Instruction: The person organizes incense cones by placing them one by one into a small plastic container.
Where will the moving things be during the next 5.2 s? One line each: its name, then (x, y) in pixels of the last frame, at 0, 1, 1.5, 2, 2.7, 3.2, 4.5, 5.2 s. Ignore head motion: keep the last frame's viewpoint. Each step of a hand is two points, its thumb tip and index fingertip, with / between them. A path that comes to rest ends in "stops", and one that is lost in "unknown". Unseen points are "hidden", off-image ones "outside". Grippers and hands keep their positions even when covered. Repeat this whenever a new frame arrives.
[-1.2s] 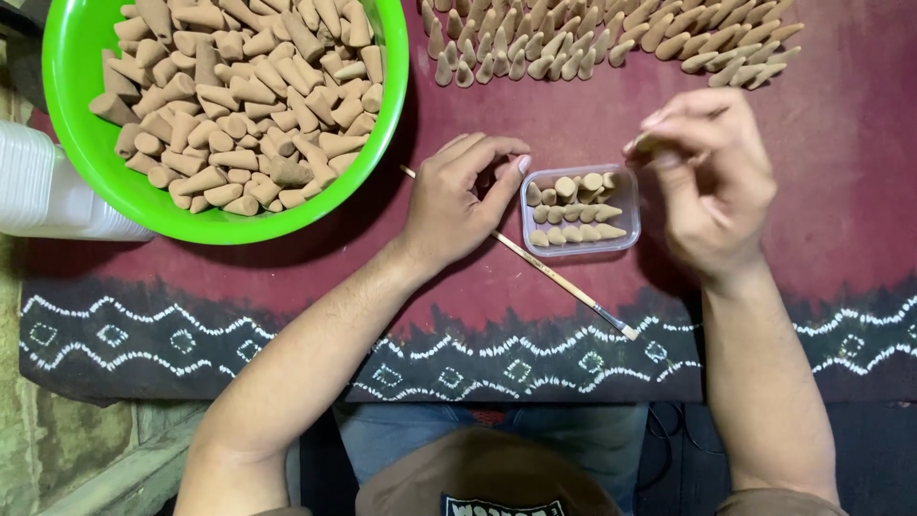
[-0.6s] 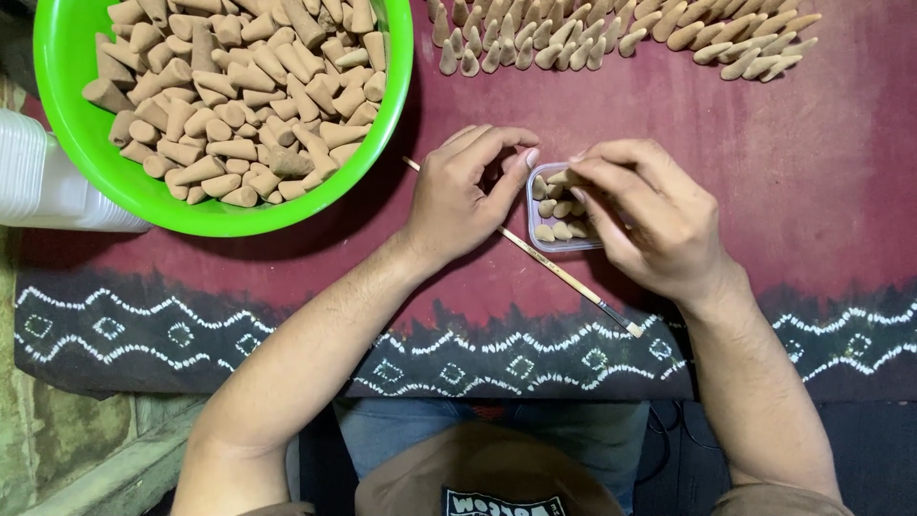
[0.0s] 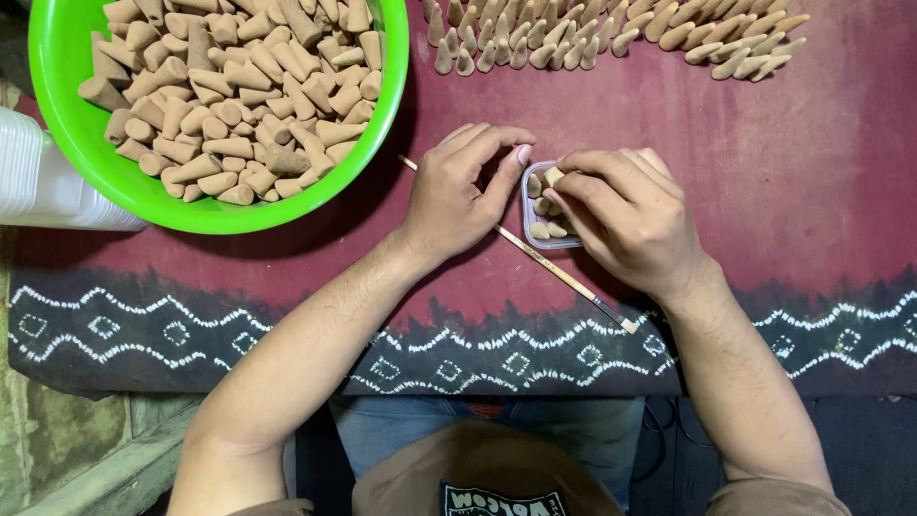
left hand: (524, 150)/(534, 143) (515, 131)/(520, 109) (504, 11)/outside outside outside unknown
right hand: (555, 180)/(559, 185) (639, 131)/(628, 153) (679, 94)/(657, 116) (672, 96)/(655, 119) (675, 98)/(658, 119) (661, 122)/(643, 137) (621, 183)/(603, 172) (643, 96)/(643, 53)

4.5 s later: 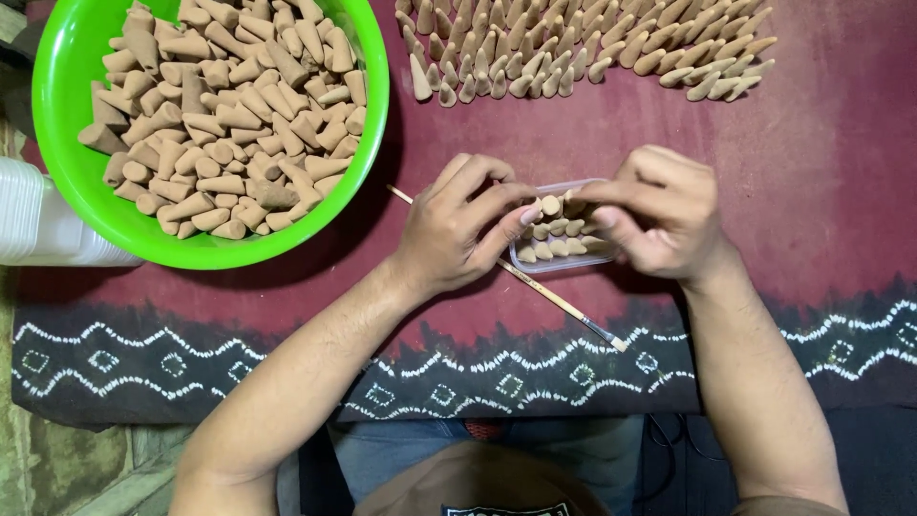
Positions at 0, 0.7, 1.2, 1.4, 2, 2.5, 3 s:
tan incense cone: (599, 69) (599, 69) (606, 81) (607, 80) (605, 96) (594, 128) (580, 166)
right hand: (597, 207)/(581, 196) (615, 123)/(613, 83) (615, 109)/(607, 76) (608, 116)/(608, 81) (627, 115)/(625, 99) (607, 122)/(610, 120) (594, 170)/(606, 159)

